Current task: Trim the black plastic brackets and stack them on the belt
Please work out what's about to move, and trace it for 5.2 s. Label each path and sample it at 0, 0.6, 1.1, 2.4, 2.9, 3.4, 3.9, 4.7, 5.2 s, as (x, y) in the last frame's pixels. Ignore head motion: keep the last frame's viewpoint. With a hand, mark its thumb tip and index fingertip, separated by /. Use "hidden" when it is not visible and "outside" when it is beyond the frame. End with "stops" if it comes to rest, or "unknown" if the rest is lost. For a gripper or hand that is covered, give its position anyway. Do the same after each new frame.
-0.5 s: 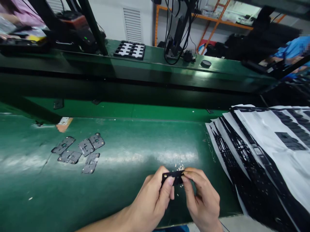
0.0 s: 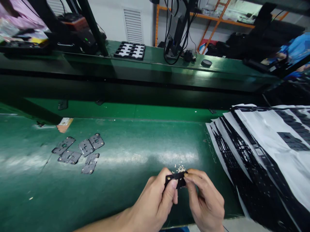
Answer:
left hand: (177, 180)/(175, 195) (179, 175)/(176, 189) (179, 177)/(177, 191) (171, 170)/(172, 186) (171, 171)/(169, 185) stops
right hand: (190, 180)/(185, 180) (195, 180)/(192, 188) (190, 180)/(188, 179) (184, 184)/(179, 187) (184, 186)/(180, 187) (185, 188)/(181, 188) (186, 185)/(182, 187) (186, 188)/(181, 188) (187, 188)/(182, 190)

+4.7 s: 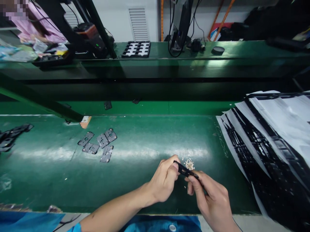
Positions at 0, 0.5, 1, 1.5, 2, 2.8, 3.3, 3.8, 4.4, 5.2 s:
black plastic bracket: (186, 171) (187, 171) (194, 170) (201, 165) (204, 166) (191, 172) (189, 173) (190, 176) (190, 178) (181, 177)
left hand: (177, 161)/(175, 173) (177, 162)/(176, 174) (185, 173)/(182, 177) (192, 164)/(189, 174) (185, 171)/(196, 168) (189, 174)/(185, 188) (187, 174)/(182, 187) (186, 176)/(182, 189) (186, 180)/(185, 192) (173, 166)/(173, 183)
right hand: (192, 179)/(187, 178) (192, 179)/(187, 180) (202, 171)/(198, 178) (209, 172)/(203, 168) (214, 169)/(207, 172) (202, 168)/(198, 173) (199, 170)/(196, 173) (199, 171)/(197, 175) (199, 170)/(200, 180) (188, 172)/(186, 178)

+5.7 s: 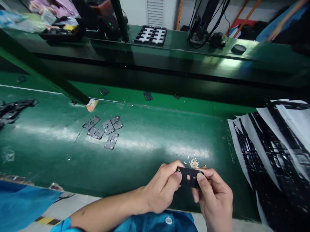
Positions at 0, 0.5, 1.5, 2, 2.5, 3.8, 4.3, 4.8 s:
black plastic bracket: (190, 177) (189, 178) (187, 173) (189, 174) (201, 175) (203, 172) (200, 171) (202, 176)
left hand: (183, 170)/(183, 184) (180, 166)/(179, 181) (189, 172)/(178, 174) (184, 162)/(178, 175) (193, 168)/(201, 177) (194, 163)/(194, 165) (184, 151)/(186, 155) (196, 165)/(200, 176)
right hand: (198, 174)/(196, 178) (196, 177)/(196, 182) (195, 174)/(195, 177) (195, 175)/(193, 175) (207, 184)/(209, 180) (212, 171)/(209, 172) (212, 169)/(208, 171) (212, 176)/(208, 174)

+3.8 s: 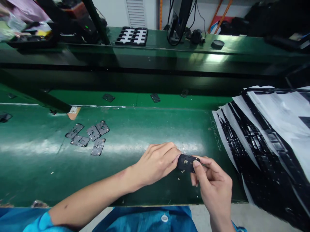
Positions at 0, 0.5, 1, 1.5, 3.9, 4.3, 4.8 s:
black plastic bracket: (188, 163) (187, 163) (187, 167) (182, 168) (143, 126) stops
black plastic bracket: (108, 97) (108, 97) (108, 97) (108, 97) (130, 92) (156, 156) (156, 155)
left hand: (177, 156)/(179, 158) (169, 146)/(172, 149) (180, 158)/(185, 167) (177, 161)/(185, 168) (141, 101)/(140, 105) (161, 161)/(158, 170) (162, 155)/(156, 159)
right hand: (194, 161)/(193, 162) (195, 159)/(192, 162) (194, 165)/(192, 164) (192, 165)/(188, 166) unknown

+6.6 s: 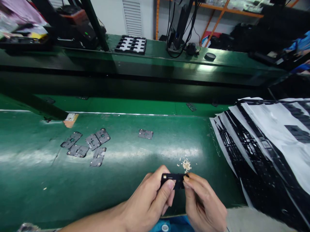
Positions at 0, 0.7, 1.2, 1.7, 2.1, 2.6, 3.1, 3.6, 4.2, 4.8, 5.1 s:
black plastic bracket: (174, 181) (170, 171) (177, 168) (180, 168) (179, 172) (179, 171) (180, 171) (177, 171) (178, 171) (177, 172) (179, 169)
left hand: (174, 180)/(170, 197) (171, 169)/(166, 184) (179, 168)/(174, 180) (176, 164)/(176, 175) (170, 163)/(170, 176) (170, 163)/(168, 176) (171, 166)/(169, 177) (169, 163)/(166, 176) (169, 164)/(168, 177) (168, 163)/(166, 177) (170, 168)/(169, 177)
right hand: (187, 184)/(184, 181) (203, 180)/(199, 183) (188, 170)/(184, 172) (187, 173)/(183, 175) (184, 178)/(180, 181) (184, 178)/(181, 183) (185, 178)/(182, 182) (182, 178)/(179, 183) (183, 177)/(180, 181) (182, 178)/(180, 185) (184, 175)/(183, 183)

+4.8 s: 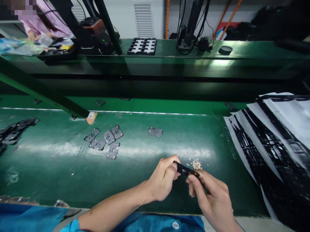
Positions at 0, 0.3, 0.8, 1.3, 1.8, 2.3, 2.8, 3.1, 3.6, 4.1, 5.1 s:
black plastic bracket: (186, 171) (188, 168) (190, 165) (187, 166) (184, 169) (180, 172) (179, 173) (177, 174) (177, 173) (176, 174) (166, 171)
left hand: (177, 161)/(175, 175) (179, 166)/(178, 175) (185, 163)/(184, 175) (185, 165)/(185, 176) (180, 171)/(179, 181) (175, 170)/(174, 181) (171, 167)/(171, 180) (170, 166)/(169, 180) (170, 166)/(170, 180) (167, 163)/(167, 179) (160, 163)/(157, 179)
right hand: (191, 177)/(189, 184) (194, 174)/(192, 182) (203, 168)/(201, 172) (198, 167)/(194, 160) (192, 166)/(188, 166) (189, 166)/(187, 170) (186, 170)/(185, 171) (184, 173)/(184, 172) (185, 171)/(183, 171) (183, 175)/(182, 173) (174, 169)/(171, 167)

